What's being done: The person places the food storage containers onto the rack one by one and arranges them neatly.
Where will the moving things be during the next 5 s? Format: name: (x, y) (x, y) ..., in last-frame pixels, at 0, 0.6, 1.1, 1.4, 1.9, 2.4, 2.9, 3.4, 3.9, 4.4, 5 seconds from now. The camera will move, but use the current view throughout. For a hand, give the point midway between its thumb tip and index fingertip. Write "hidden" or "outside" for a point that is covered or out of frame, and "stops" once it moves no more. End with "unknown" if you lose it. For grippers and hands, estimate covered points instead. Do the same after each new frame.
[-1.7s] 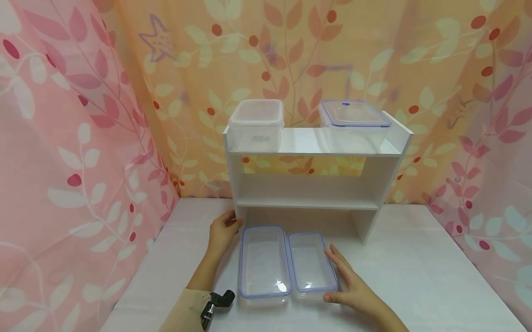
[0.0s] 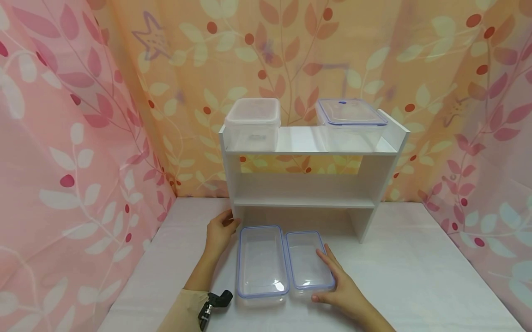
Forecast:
small clear container with blue-rimmed lid: (310, 264) (312, 259) (316, 257) (317, 255) (319, 252) (320, 250) (328, 239) (337, 221) (344, 202) (346, 187) (345, 179)
right hand: (314, 275) (318, 271) (321, 270) (324, 268) (328, 266) (330, 264) (341, 253) (350, 231) (356, 210) (357, 192) (355, 180)

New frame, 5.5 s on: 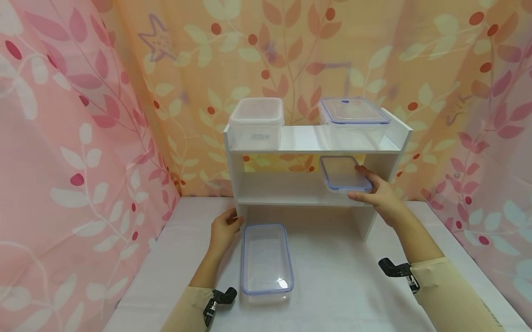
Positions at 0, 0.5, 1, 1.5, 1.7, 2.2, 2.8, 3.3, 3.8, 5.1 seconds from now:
right hand: (354, 180) (353, 180) (352, 179) (353, 180) (353, 179) (356, 181) (362, 182) (360, 187) (345, 199) (295, 242)

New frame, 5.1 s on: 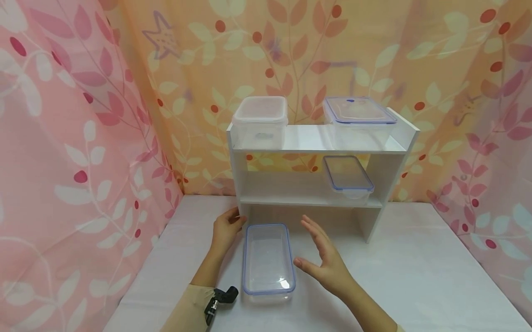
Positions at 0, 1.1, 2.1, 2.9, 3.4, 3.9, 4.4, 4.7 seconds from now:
right hand: (298, 242) (290, 265) (280, 277) (275, 277) (276, 276) (277, 275) stops

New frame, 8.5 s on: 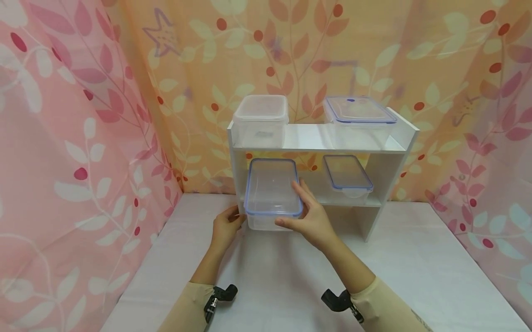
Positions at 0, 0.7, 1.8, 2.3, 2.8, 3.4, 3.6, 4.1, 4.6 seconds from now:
large clear container with blue-rimmed lid: (273, 193) (273, 183) (269, 178) stops
right hand: (283, 201) (282, 188) (277, 180) (275, 178) (275, 178) (275, 177) (276, 177) (281, 182) (285, 188)

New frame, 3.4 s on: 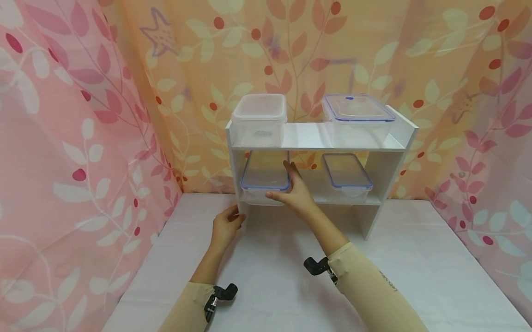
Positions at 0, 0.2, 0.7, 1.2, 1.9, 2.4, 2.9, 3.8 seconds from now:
left hand: (242, 211) (242, 211) (242, 211) (242, 212) (242, 211) (241, 211) (239, 209) (228, 217)
right hand: (274, 176) (275, 176) (280, 181) (284, 187) (291, 196) (303, 210) (320, 221) (342, 231)

